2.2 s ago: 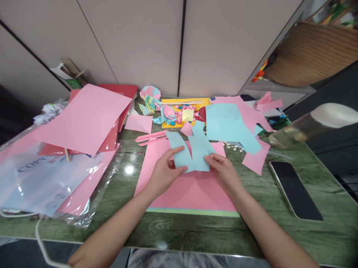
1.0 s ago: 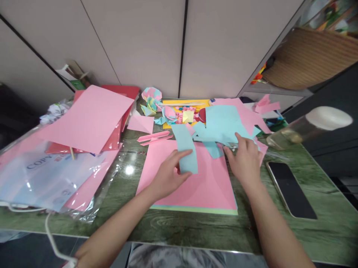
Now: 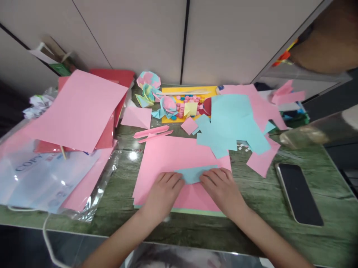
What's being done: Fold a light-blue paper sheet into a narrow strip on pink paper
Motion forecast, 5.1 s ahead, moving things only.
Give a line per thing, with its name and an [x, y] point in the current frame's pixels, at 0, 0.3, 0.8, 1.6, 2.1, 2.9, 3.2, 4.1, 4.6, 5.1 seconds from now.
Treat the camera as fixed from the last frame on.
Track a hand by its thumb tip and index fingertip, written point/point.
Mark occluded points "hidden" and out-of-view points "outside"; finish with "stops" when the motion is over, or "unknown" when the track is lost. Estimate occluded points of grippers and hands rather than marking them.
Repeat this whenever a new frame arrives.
left hand: [180, 187]/[185, 183] [176, 178]/[180, 179] [185, 192]/[192, 184] [194, 197]/[191, 176] [194, 198]/[191, 176] stops
right hand: [205, 181]/[201, 180] [208, 176]/[208, 177] [208, 170]/[211, 175] [208, 168]/[211, 171] [206, 167]/[211, 170] [207, 167]/[211, 171] [207, 168]/[210, 169] [207, 168]/[209, 169] [205, 166]/[210, 168] [202, 169]/[206, 172]

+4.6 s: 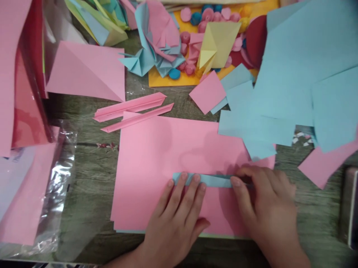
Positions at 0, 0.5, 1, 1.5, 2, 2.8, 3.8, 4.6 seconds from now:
right hand: [232, 180]/[237, 178] [223, 179]/[229, 183] [222, 178]/[229, 182] [221, 178]/[228, 182] [222, 178]/[228, 183] [223, 178]/[228, 182] [229, 181]/[240, 183] [245, 182]/[246, 187]

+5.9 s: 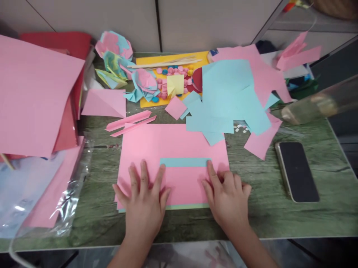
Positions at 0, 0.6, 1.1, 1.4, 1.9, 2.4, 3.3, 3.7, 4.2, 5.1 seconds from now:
light-blue paper strip: [185, 162] [185, 163] [183, 162] [184, 163] [178, 168] [180, 177] [185, 173] stops
left hand: [166, 186]/[164, 167] [163, 186]/[161, 168] [157, 185]/[160, 168] [156, 184]/[161, 169] [161, 180]/[163, 167] [163, 188]/[168, 184] [174, 203]/[181, 188] [188, 211]/[186, 187] stops
right hand: [204, 180]/[209, 164] [177, 183]/[170, 167] [215, 182]/[210, 166] [211, 178]/[210, 166] [192, 173]/[189, 163] [197, 184]/[193, 179] [199, 177]/[200, 176] [197, 177]/[199, 175] stops

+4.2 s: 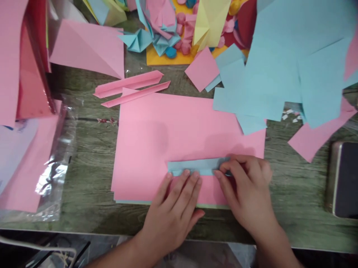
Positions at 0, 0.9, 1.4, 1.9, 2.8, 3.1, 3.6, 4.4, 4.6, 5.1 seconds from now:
light-blue paper strip: [202, 167] [203, 167] [202, 166] [200, 164] [198, 163] [198, 162] [197, 163] [199, 165] [200, 165] [204, 167]
left hand: [201, 211]/[201, 181] [199, 213]/[201, 181] [174, 199]/[184, 181] [173, 200]/[175, 178] [172, 198]/[174, 178] [172, 198]/[174, 178] [171, 198]/[173, 178] [184, 203]/[179, 178] [185, 203]/[180, 178] [190, 201]/[181, 176]
right hand: [218, 172]/[221, 171] [217, 173]/[222, 170] [199, 173]/[204, 171] [189, 173]/[193, 177] [193, 172]/[193, 175] [192, 171]/[193, 175] [193, 171]/[193, 172] [189, 170]/[192, 172] [200, 170]/[208, 170] [226, 169]/[231, 172]

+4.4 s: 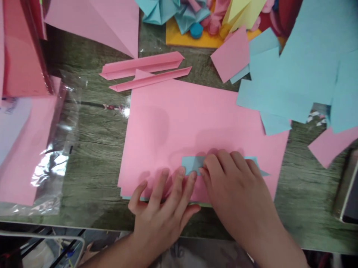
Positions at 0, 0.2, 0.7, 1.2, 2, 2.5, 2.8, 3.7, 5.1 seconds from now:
light-blue paper strip: [215, 164] [216, 164] [220, 166] [224, 166] [218, 165] [217, 164] [220, 165] [218, 164] [216, 203]
left hand: [196, 203]/[194, 177] [197, 203]/[194, 176] [203, 200]/[196, 174] [206, 200]/[199, 175] [193, 195]/[197, 174] [193, 196]/[199, 175] [198, 196]/[206, 176] [189, 198]/[192, 181] [211, 193]/[230, 170]
right hand: [205, 169]/[206, 170] [217, 169]/[224, 170] [244, 170]/[248, 172] [232, 199]/[233, 185] [233, 191]/[236, 170] [246, 185]/[258, 166] [247, 189]/[273, 168] [248, 188]/[250, 168] [243, 203]/[226, 189]

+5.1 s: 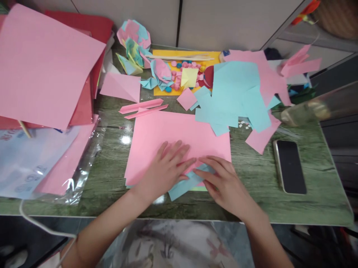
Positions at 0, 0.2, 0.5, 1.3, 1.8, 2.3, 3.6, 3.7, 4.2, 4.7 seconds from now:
light-blue paper strip: [190, 181] [192, 163] [189, 161] [190, 160] [191, 159] [191, 160] [188, 161] stops
left hand: [188, 176]/[195, 158] [182, 172]/[188, 158] [176, 169]/[183, 161] [178, 169]/[184, 163] [181, 158]/[179, 162] [180, 159]/[177, 163] [180, 159]/[178, 164] [179, 159]/[177, 163] [185, 190]/[185, 169] [183, 190]/[181, 166]
right hand: [207, 178]/[195, 171] [206, 172]/[199, 163] [200, 173]/[197, 160] [201, 167]/[199, 163] [200, 162]/[202, 162] [199, 162]/[203, 163] [192, 179]/[188, 162] stops

